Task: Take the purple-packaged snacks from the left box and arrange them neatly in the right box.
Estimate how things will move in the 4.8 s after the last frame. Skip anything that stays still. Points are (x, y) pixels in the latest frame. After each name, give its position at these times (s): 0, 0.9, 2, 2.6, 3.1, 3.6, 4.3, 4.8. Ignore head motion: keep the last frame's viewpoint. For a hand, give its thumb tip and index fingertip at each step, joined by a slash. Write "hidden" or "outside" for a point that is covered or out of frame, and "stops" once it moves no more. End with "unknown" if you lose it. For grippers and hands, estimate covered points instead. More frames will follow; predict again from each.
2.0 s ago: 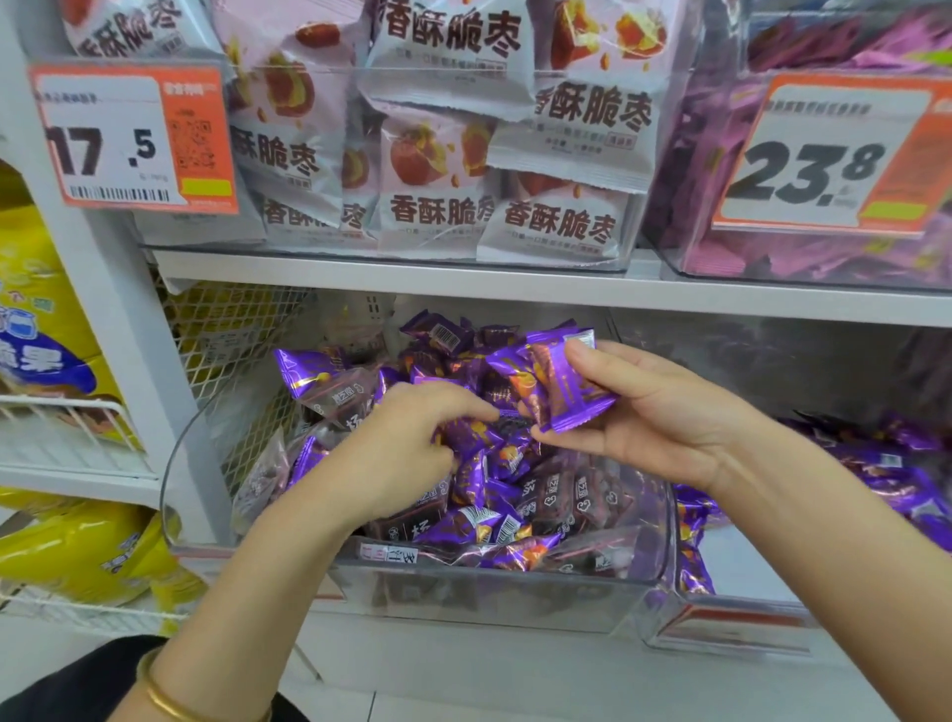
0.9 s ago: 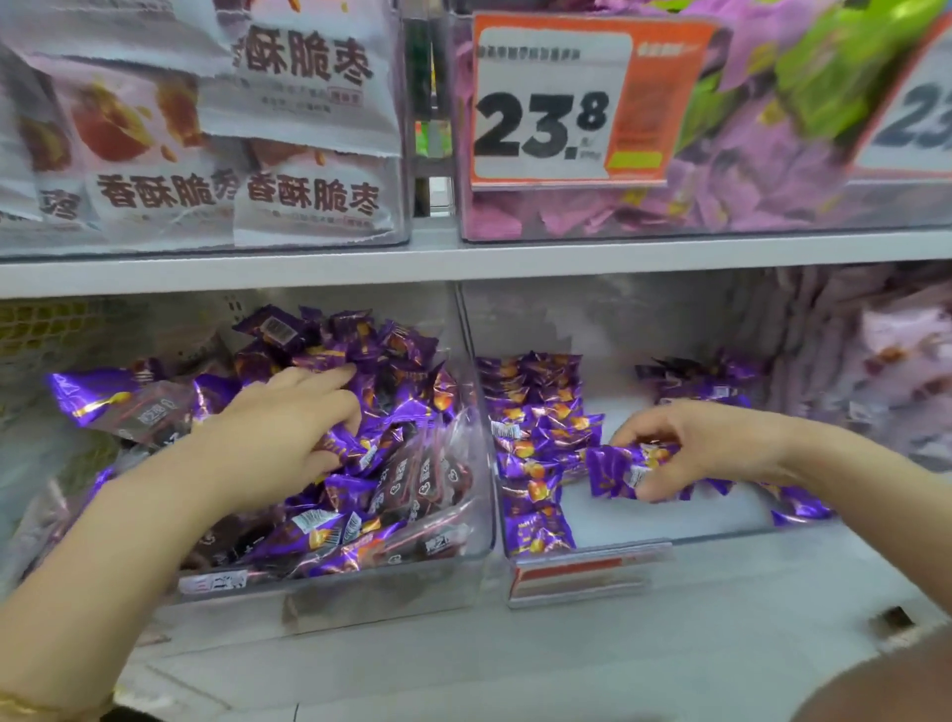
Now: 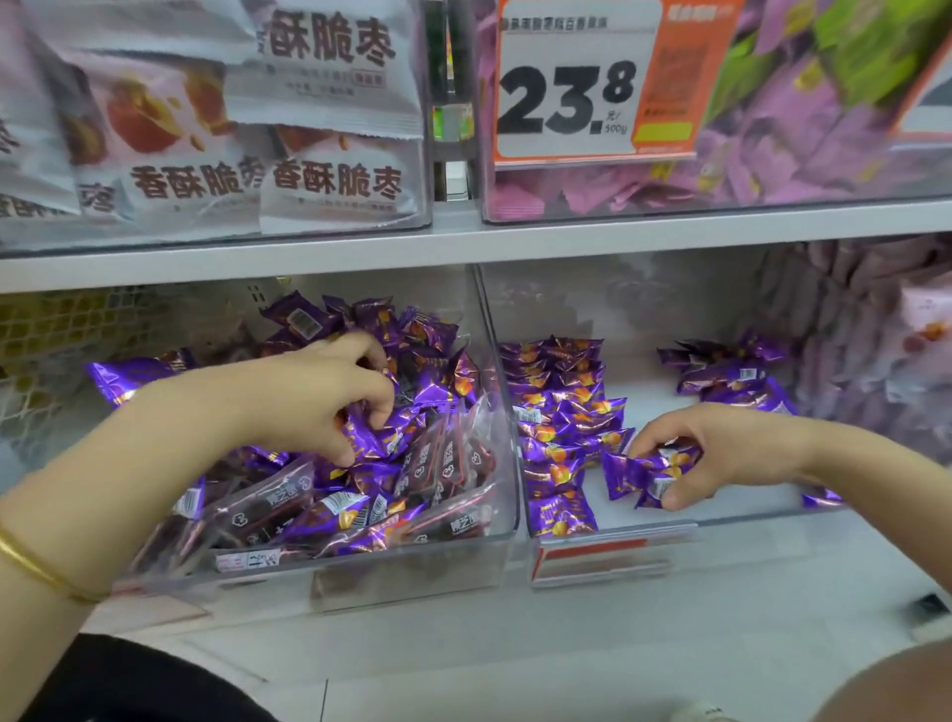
bunch of purple snack packets: (650, 473) hidden (650, 488) (616, 520) (593, 520) (609, 519) (628, 489) (624, 504)
purple snack packet: (364, 435) (667, 461) (599, 518) (558, 514) stops
left hand: (362, 461)/(387, 428) (684, 460)/(662, 435) (573, 489)/(613, 499) (544, 386)/(550, 380) (537, 396)/(549, 375) (536, 397)/(548, 374) (535, 395)/(552, 371) (212, 360)/(226, 340)
right hand: (659, 511)/(627, 467) (638, 499)/(618, 449) (663, 484)/(653, 448) (580, 512)/(579, 507) (580, 527)/(596, 509) (567, 515)/(557, 491) (652, 495)/(664, 473) (398, 372)/(368, 350)

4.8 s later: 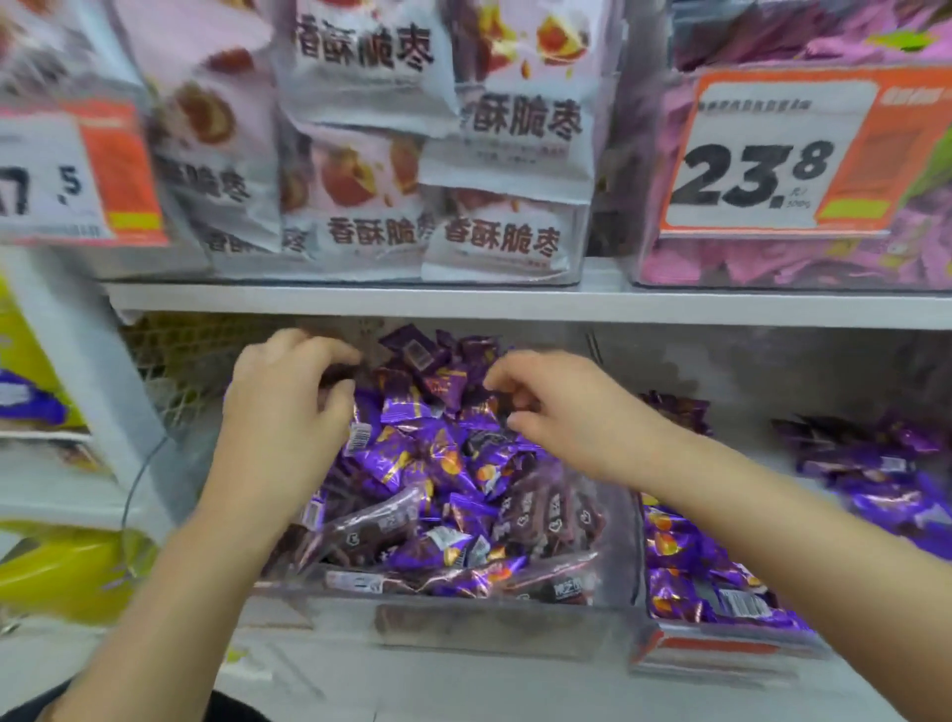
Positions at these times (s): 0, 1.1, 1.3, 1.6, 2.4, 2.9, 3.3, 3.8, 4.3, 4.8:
bunch of purple snack packets: hidden (437, 426) (440, 424) (435, 412) (463, 491) (452, 496) (457, 510) (849, 444) (775, 441) (755, 423)
purple snack packet: hidden hidden hidden hidden (395, 523) (386, 534) (448, 440) hidden hidden hidden
left hand: (346, 384)/(357, 365) (314, 387)/(321, 351) (339, 388)/(355, 352) (396, 385)/(398, 346) (388, 554)/(388, 538) (376, 536)/(384, 533) (433, 425)/(452, 437) (637, 403)/(661, 393) (657, 406)/(692, 392) (659, 394)/(696, 396)
right hand: (511, 414)/(482, 389) (429, 466)/(413, 386) (430, 437)/(410, 394) (444, 416)/(411, 370) (463, 503)/(459, 488) (481, 491)/(477, 478) (511, 532)/(483, 501) (869, 455)/(861, 445) (779, 464)/(794, 442) (769, 439)/(766, 425)

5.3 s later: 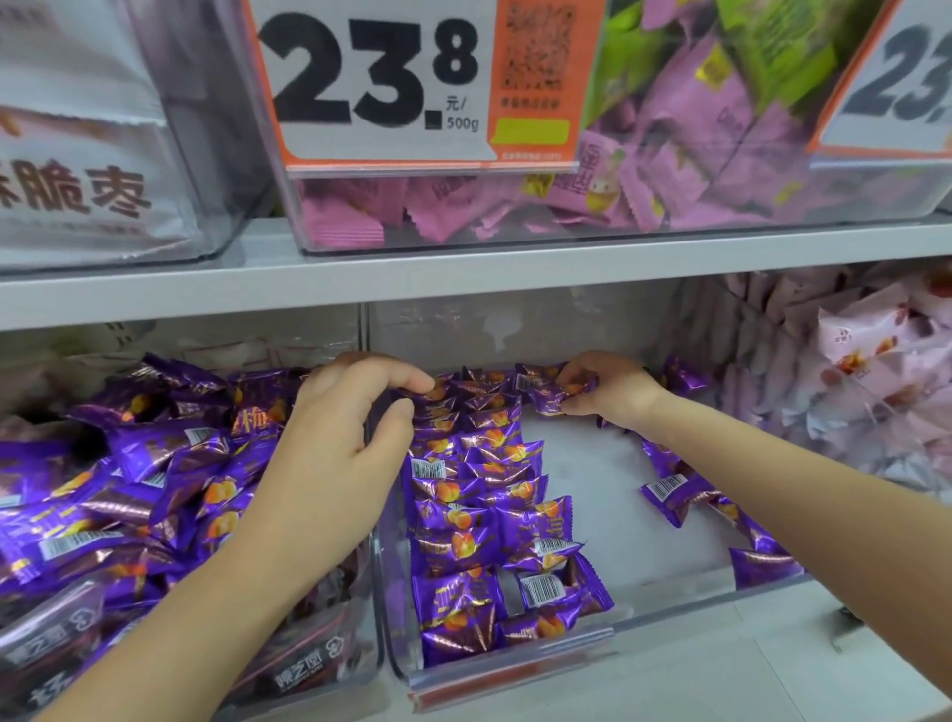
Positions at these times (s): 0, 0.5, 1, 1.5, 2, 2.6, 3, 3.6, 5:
bunch of purple snack packets: hidden hidden hidden hidden (269, 445) (276, 442) (249, 436) (210, 440) (670, 399)
purple snack packet: hidden hidden hidden hidden hidden (162, 482) (180, 480) (115, 468) (601, 380)
left hand: (411, 390)/(447, 382) (410, 406)/(448, 384) (410, 404)/(448, 385) (388, 390)/(418, 371) (74, 439)/(133, 407) (132, 462)/(157, 418) (222, 503)/(193, 445) (125, 460)/(123, 430) (608, 353)/(603, 354)
right hand: (560, 405)/(560, 384) (550, 411)/(570, 364) (540, 408)/(566, 363) (553, 417)/(576, 372) (339, 440)/(268, 420) (289, 494)/(258, 423) (223, 473)/(196, 428) (195, 426)/(173, 402) (682, 419)/(671, 390)

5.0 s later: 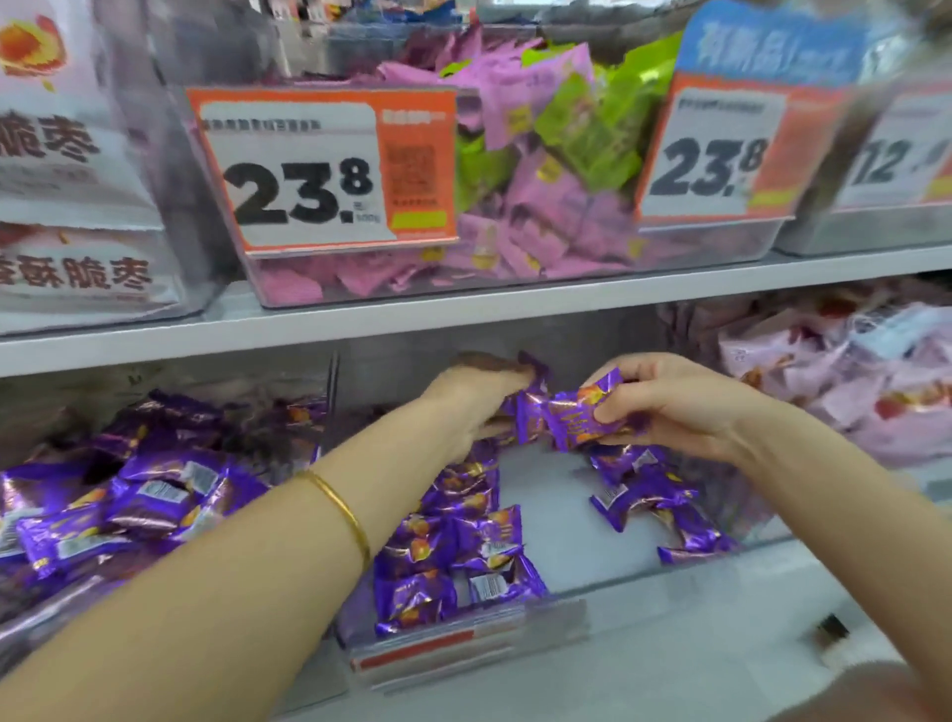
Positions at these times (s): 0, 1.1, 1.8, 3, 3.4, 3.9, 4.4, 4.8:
bunch of purple snack packets: (585, 412) (543, 452) (534, 472) (530, 475) (521, 478) (528, 465) stops
purple snack packet: (530, 399) (522, 424) (524, 432) (514, 438) stops
left hand: (538, 376)/(532, 377) (510, 428)/(513, 420) (512, 434)/(514, 433) (477, 431)/(509, 426) (464, 456)/(485, 445) (463, 454)/(484, 445) (58, 490)/(97, 451) (34, 482)/(60, 442)
right hand: (598, 430)/(584, 405) (549, 473)/(539, 450) (542, 491)/(532, 464) (534, 504)/(552, 450) (532, 495)/(553, 448) (532, 482)/(558, 444) (227, 482)/(169, 418) (205, 521)/(152, 418)

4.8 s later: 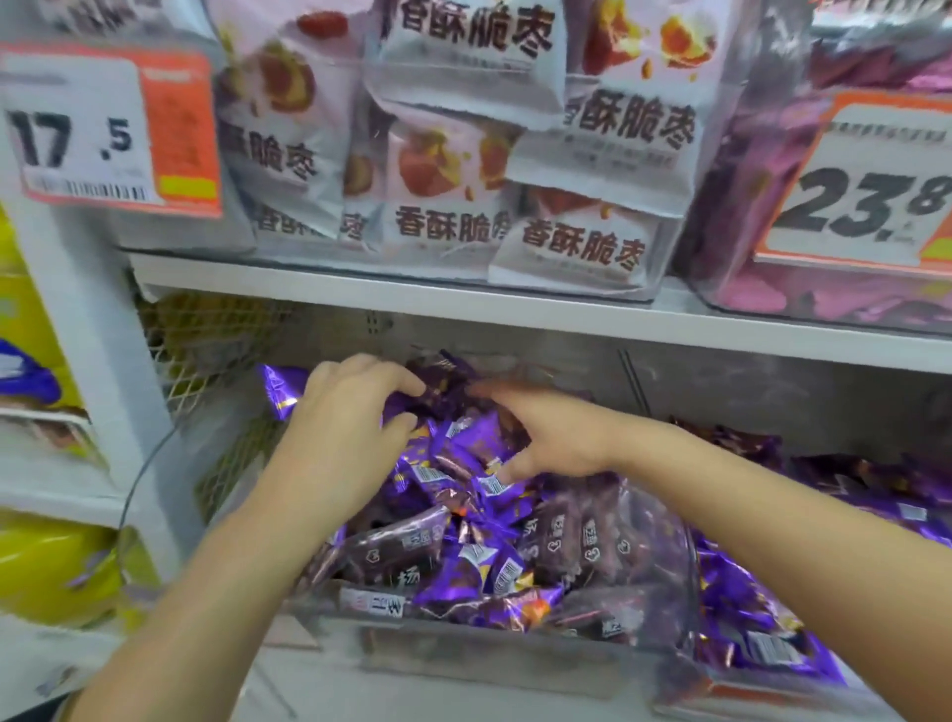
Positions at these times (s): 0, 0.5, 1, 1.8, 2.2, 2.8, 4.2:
bunch of purple snack packets: (483, 454) (515, 435) (561, 447) (941, 582) (870, 631) (832, 626) hidden
purple snack packet: hidden (462, 440) (475, 435) (872, 570) (843, 592) (826, 579) hidden
left hand: (404, 409)/(422, 381) (456, 408)/(465, 381) (484, 455)/(488, 413) (854, 551)/(863, 550) (829, 564)/(849, 570) (796, 551)/(828, 552) (374, 440)/(383, 418)
right hand: (497, 482)/(460, 376) (509, 479)/(494, 403) (554, 489)/(542, 413) outside (912, 664)/(877, 589) (851, 654)/(859, 569) (470, 460)/(416, 352)

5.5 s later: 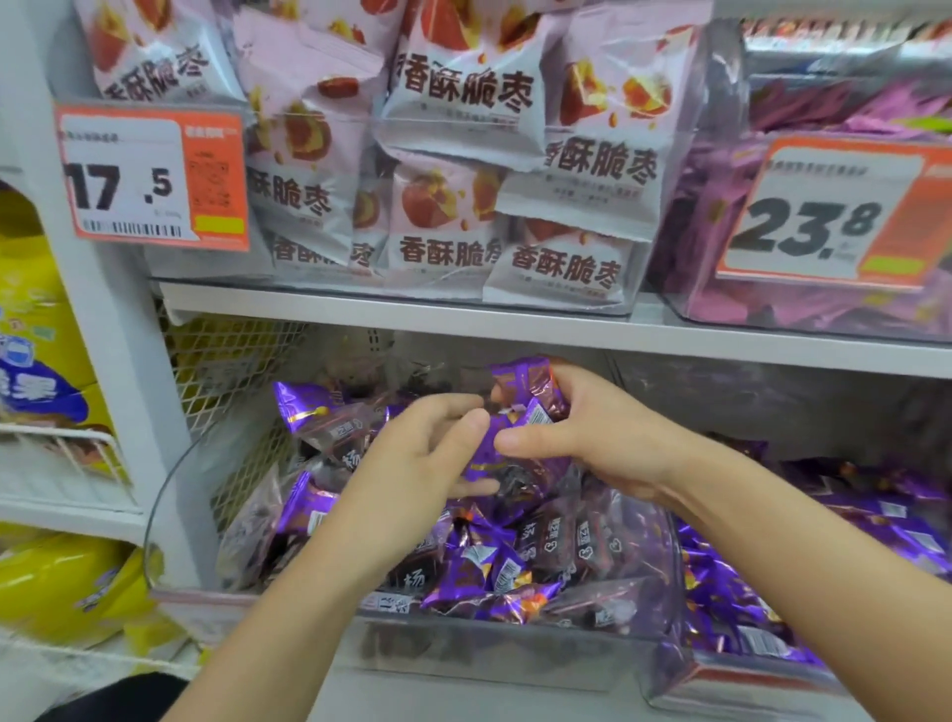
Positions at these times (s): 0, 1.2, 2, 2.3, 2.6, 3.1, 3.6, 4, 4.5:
bunch of purple snack packets: (521, 412) (510, 433) (542, 446) (673, 464) (891, 504) (883, 645) (898, 653) (877, 654) (847, 643)
left hand: (490, 409)/(493, 403) (516, 410)/(515, 413) (573, 490)/(547, 414) (710, 529)/(696, 418) outside/(924, 479) (791, 564)/(802, 543) (789, 577)/(818, 572) (791, 575)/(822, 572) (800, 550)/(850, 548)
right hand: (493, 452)/(489, 409) (538, 431)/(558, 403) (552, 410)/(543, 371) (690, 539)/(658, 387) (923, 579)/(867, 454) (948, 681)/(854, 610) outside/(845, 602) (907, 668)/(835, 614) (859, 660)/(905, 626)

